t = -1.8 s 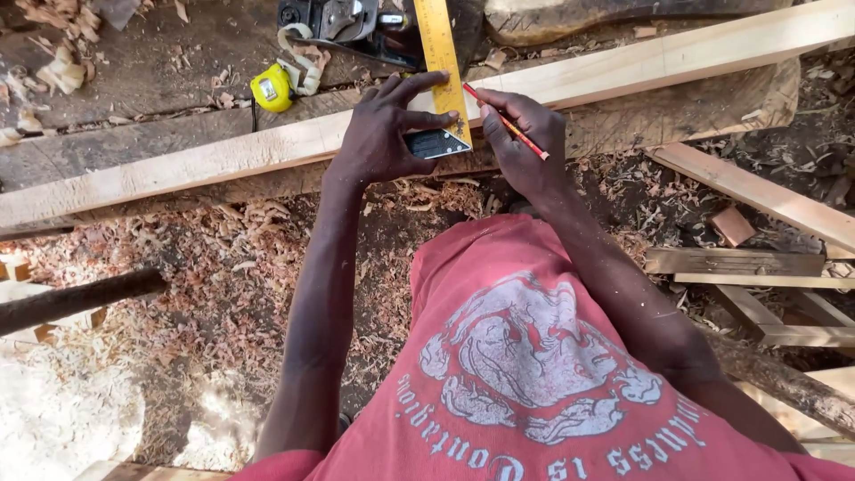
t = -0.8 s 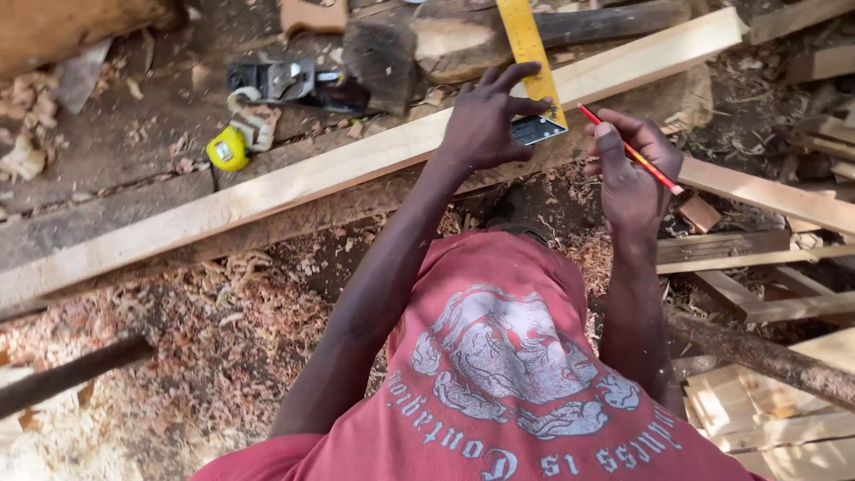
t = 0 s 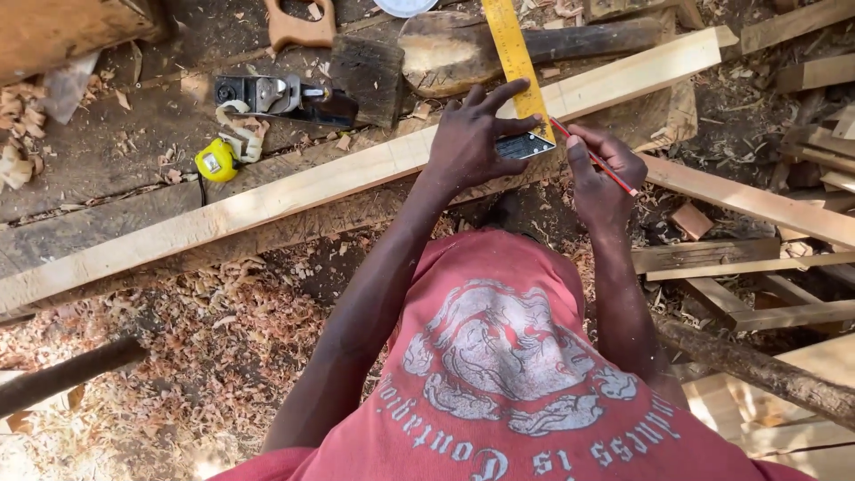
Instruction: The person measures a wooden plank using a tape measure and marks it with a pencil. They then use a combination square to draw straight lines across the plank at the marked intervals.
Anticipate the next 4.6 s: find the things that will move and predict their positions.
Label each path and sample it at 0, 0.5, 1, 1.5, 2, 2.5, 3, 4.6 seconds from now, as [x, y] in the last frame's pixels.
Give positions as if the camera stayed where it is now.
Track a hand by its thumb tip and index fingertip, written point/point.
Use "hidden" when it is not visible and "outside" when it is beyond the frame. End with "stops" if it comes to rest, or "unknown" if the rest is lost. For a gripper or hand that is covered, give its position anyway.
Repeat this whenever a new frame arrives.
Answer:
long pale wooden plank: [354, 171] [354, 171] [354, 171] [354, 171] [354, 171] [354, 171] [354, 171] [371, 167]
yellow try square: [518, 73] [523, 73] [561, 60] [561, 57] [635, 29] [699, 16] [691, 18] hidden
red pencil: [593, 158] [621, 172] [656, 123] [652, 116] [754, 128] [800, 91] [767, 77] hidden
left hand: [529, 163]/[537, 121] [532, 161]/[541, 121] [563, 153]/[577, 108] [564, 152]/[578, 110] [636, 129]/[654, 80] [694, 111]/[708, 63] [689, 113]/[702, 64] [234, 237]/[179, 219]
right hand: [573, 138]/[572, 126] [595, 161]/[588, 163] [633, 102]/[631, 95] [623, 105]/[613, 115] [732, 106]/[726, 97] [780, 70]/[778, 59] [749, 55]/[744, 46] unknown

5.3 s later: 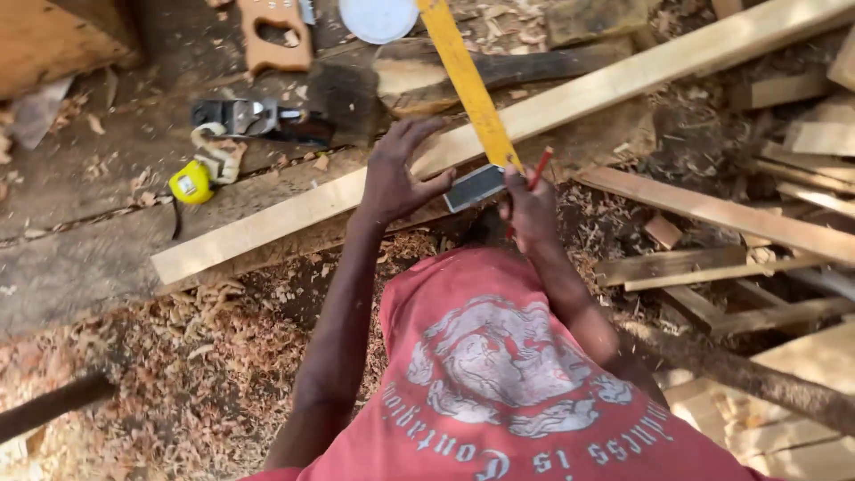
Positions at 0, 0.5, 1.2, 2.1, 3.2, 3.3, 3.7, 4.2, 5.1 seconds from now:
long pale wooden plank: [514, 123] [522, 120] [522, 120] [500, 134] [550, 163] stops
yellow try square: [477, 104] [475, 93] [479, 88] [720, 80] [678, 142] [638, 136] [527, 139] [533, 125] [540, 126]
red pencil: [533, 180] [573, 178] [573, 165] [731, 200] [669, 257] [652, 244] [569, 220] [606, 231] [599, 208]
wooden club mallet: [474, 73] [474, 73] [474, 73] [474, 73] [422, 41] outside [255, 9] stops
dark grey sandpaper piece: [343, 100] [343, 100] [343, 100] [343, 100] [314, 101] [313, 100] stops
left hand: [460, 179]/[449, 127] [476, 184]/[503, 146] [476, 182]/[506, 140] [416, 175]/[417, 146] [459, 56]/[464, 21] [414, 21]/outside [502, 142]/[503, 88] [522, 211]/[541, 153] [529, 209]/[549, 152]
right hand: [514, 167]/[507, 175] [588, 153]/[537, 153] [550, 172]/[543, 174] [715, 155]/[712, 150] [662, 214]/[657, 204] [634, 215]/[632, 203] [545, 199]/[537, 197] [617, 193]/[588, 183] [586, 188]/[583, 180]

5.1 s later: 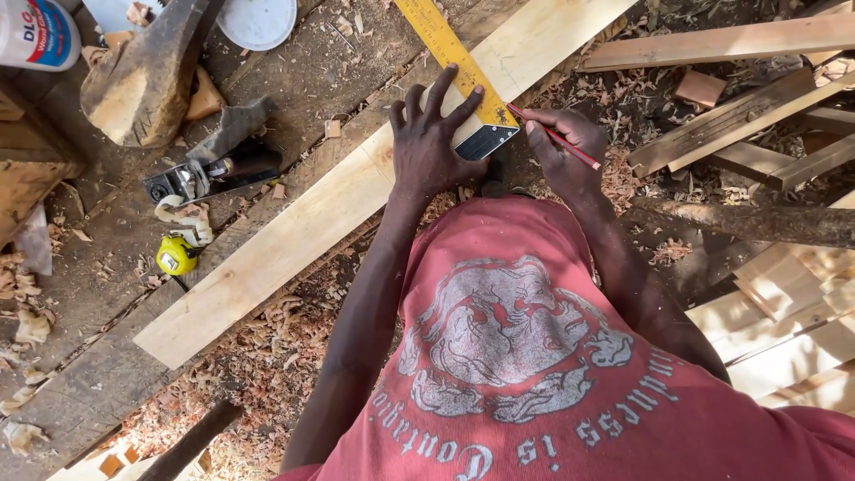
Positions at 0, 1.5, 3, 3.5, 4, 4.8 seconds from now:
yellow try square: [461, 67] [494, 26] [530, 7] outside outside outside
red pencil: [554, 136] [629, 90] [671, 109] [737, 56] [722, 23] [726, 14]
left hand: [486, 161]/[481, 92] [521, 134]/[515, 64] [556, 115]/[551, 32] [617, 71]/outside [620, 71]/outside [622, 68]/outside
right hand: [531, 121]/[527, 112] [607, 75]/[601, 66] [639, 95]/[633, 94] [722, 30]/[714, 29] outside outside

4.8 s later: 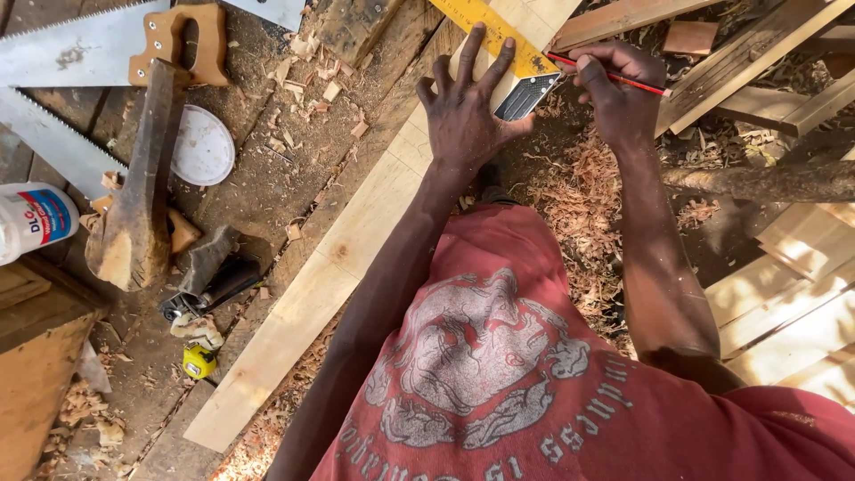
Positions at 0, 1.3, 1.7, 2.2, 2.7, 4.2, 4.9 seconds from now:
long pale wooden plank: [394, 180] [394, 180] [394, 180] [394, 180] [394, 180] [394, 180] [335, 229]
yellow try square: [497, 37] [506, 34] [503, 14] outside outside outside outside
red pencil: [608, 73] hidden [663, 48] [650, 38] [632, 11] outside [763, 86]
left hand: [535, 124]/[507, 40] [545, 112]/[500, 29] [537, 100]/[502, 14] [553, 61]/outside [554, 54]/outside [556, 71]/outside [421, 170]/[376, 100]

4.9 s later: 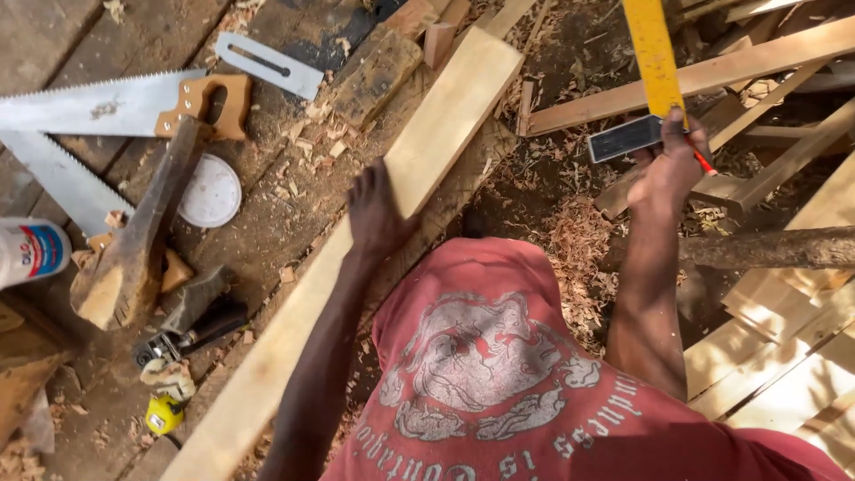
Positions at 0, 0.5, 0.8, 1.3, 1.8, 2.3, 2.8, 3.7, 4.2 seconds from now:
long pale wooden plank: [327, 274] [286, 322] [292, 304] [292, 304] [292, 304] [292, 304] [292, 304] [267, 341] [259, 330]
yellow try square: [655, 69] [439, 110] [420, 103] [420, 97] [420, 97] [420, 100] [415, 97] [581, 58] [472, 136]
red pencil: [697, 156] [519, 158] [489, 142] [550, 123] [521, 125] [474, 93] [536, 121] [643, 120] [555, 180]
left hand: [416, 217]/[379, 155] [437, 211]/[390, 146] [471, 183]/[449, 128] [469, 177]/[453, 126] [467, 175]/[453, 124] [466, 179]/[456, 127] [465, 181]/[452, 127] [440, 211]/[408, 148] [404, 191]/[415, 141]
right hand: [680, 114]/[678, 118] [488, 146]/[494, 132] [456, 141]/[469, 124] [539, 107]/[527, 105] [494, 111]/[491, 109] [449, 88]/[446, 89] [510, 113]/[503, 109] [613, 101]/[627, 92] [520, 172]/[534, 163]

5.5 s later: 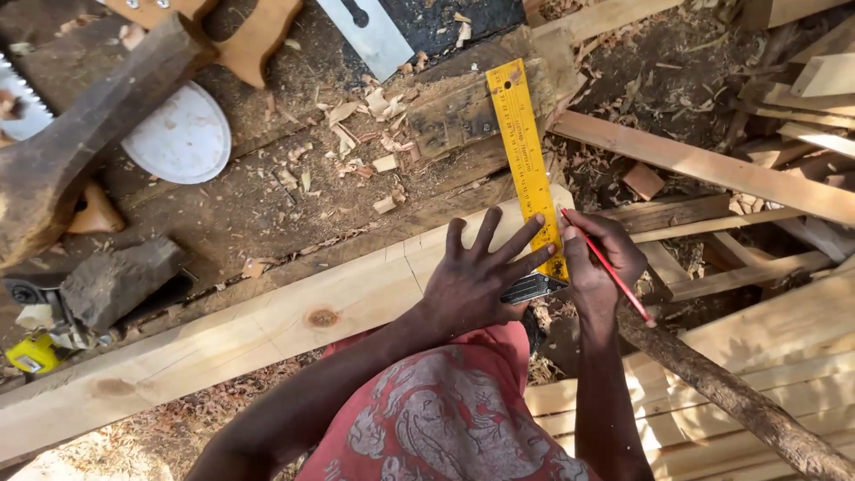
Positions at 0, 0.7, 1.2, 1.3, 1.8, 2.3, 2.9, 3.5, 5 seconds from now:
yellow try square: [529, 180] [530, 183] [479, 217] [433, 221] [396, 237] [399, 229] [401, 231] [363, 258] [350, 264]
red pencil: [608, 266] [624, 289] [618, 349] [593, 339] [467, 316] [462, 310] [459, 310] [509, 368] [467, 393]
left hand: [518, 303]/[554, 249] [517, 301]/[555, 247] [478, 318]/[496, 273] [438, 340]/[457, 292] [409, 346]/[418, 300] [406, 345]/[419, 298] [405, 346]/[421, 298] [374, 362]/[383, 322] [364, 375]/[377, 333]
right hand: [571, 224]/[575, 212] [571, 262]/[569, 253] [585, 300]/[580, 287] [561, 300]/[561, 290] [439, 288]/[441, 278] [428, 281]/[428, 274] [427, 284]/[427, 275] [472, 329]/[475, 322] [439, 373]/[435, 366]

